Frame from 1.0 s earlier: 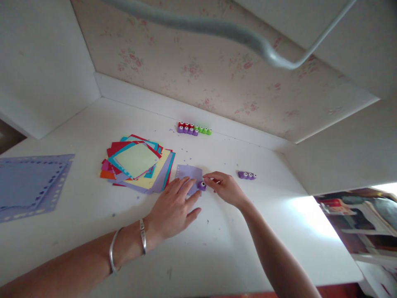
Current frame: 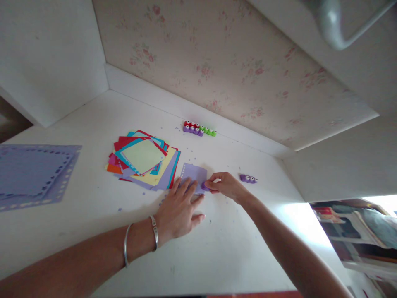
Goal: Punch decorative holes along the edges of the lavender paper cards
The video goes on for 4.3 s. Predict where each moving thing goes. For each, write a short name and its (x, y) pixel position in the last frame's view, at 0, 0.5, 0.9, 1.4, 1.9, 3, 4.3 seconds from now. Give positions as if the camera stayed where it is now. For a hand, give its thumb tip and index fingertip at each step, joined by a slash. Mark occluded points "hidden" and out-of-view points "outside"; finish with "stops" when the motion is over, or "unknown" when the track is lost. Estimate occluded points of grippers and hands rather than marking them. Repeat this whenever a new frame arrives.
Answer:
purple craft punch: (205, 185) (205, 186) (206, 187) (220, 190) hidden (244, 178) (244, 178)
purple craft punch: (201, 132) (201, 132) (201, 132) (201, 132) (201, 132) (201, 132) (220, 185)
right hand: (205, 184)/(206, 187) (204, 185)/(209, 187) (208, 186)/(207, 187) (223, 187)/(220, 185) unknown

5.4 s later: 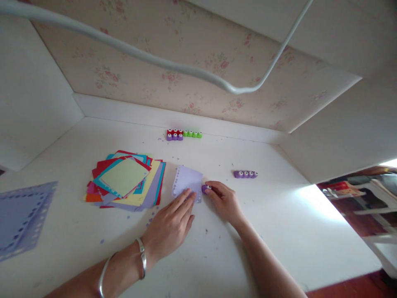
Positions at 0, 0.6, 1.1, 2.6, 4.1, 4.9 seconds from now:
small lavender paper card: (187, 182) (188, 183) (187, 188) (184, 189) stops
purple craft punch: (206, 190) (205, 190) (201, 192) (196, 195) (200, 193) (211, 196)
left hand: (194, 216)/(199, 201) (195, 218)/(198, 203) (196, 223)/(203, 212) (197, 228)/(198, 204) stops
right hand: (208, 190)/(205, 186) (205, 192)/(203, 187) (209, 187)/(204, 186) (201, 190)/(203, 197) (200, 191)/(202, 193) (212, 193)/(212, 193)

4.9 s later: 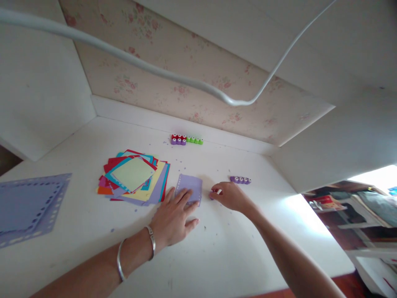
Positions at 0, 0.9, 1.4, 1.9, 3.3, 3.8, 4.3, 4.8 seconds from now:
purple craft punch: (212, 195) hidden hidden hidden (228, 178) stops
purple craft punch: (184, 142) (184, 142) (184, 142) (191, 152) (206, 189) stops
right hand: (212, 193)/(212, 194) (221, 174)/(219, 170) (191, 146)/(184, 137) (190, 153)/(191, 152) (210, 191)/(205, 182) stops

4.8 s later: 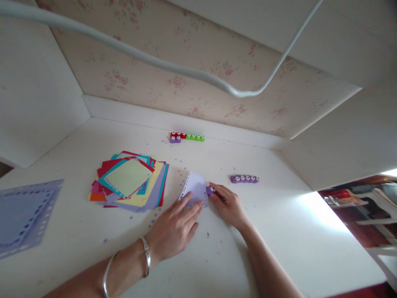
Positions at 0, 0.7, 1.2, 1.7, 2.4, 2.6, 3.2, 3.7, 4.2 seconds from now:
purple craft punch: (210, 190) (209, 190) (206, 193) (205, 194) (202, 195) (202, 195) (202, 194) (202, 194) (215, 197)
right hand: (213, 194)/(208, 184) (213, 195)/(208, 184) (212, 194)/(207, 185) (208, 192)/(204, 191) (205, 191)/(202, 192) (205, 192)/(202, 191) (203, 192)/(205, 194) (204, 194)/(206, 194) (216, 191)/(215, 190)

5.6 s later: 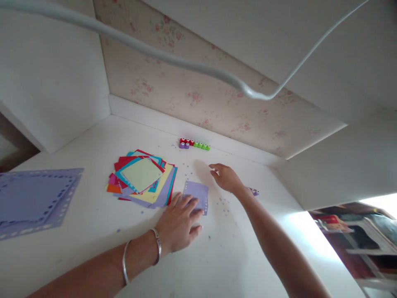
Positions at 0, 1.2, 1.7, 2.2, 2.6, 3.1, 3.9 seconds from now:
purple craft punch: (186, 146) (212, 185) (218, 198) (215, 199) (213, 200) stops
left hand: (203, 228)/(205, 213) (200, 221)/(206, 211) (191, 212)/(202, 208) (190, 213)/(204, 210) (192, 214)/(204, 210) (193, 214)/(205, 210) (196, 216)/(206, 212)
right hand: (214, 171)/(209, 166) (215, 183)/(214, 179) (224, 198)/(220, 194) (218, 201)/(215, 195) (215, 202)/(213, 195) (215, 202)/(213, 195) (217, 199)/(211, 196)

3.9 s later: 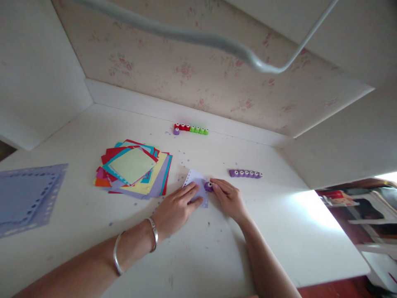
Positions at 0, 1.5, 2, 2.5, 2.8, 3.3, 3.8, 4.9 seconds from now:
purple craft punch: (208, 186) (207, 186) (207, 186) (209, 188) (218, 192) (226, 183) (226, 170) (226, 173)
purple craft punch: (176, 132) (176, 132) (176, 132) (176, 132) (176, 132) (176, 132) (176, 132) (197, 152)
left hand: (193, 204)/(203, 199) (198, 210)/(203, 203) (199, 209)/(203, 204) (198, 210)/(203, 204) (199, 210)/(203, 204) (199, 209)/(203, 203) (199, 209)/(204, 203) (198, 206)/(201, 201)
right hand: (214, 186)/(208, 182) (208, 184)/(209, 186) (208, 185)/(209, 186) (212, 187)/(211, 187) (219, 187)/(217, 183) (231, 183)/(227, 185) (225, 171)/(220, 167) (196, 151)/(196, 149)

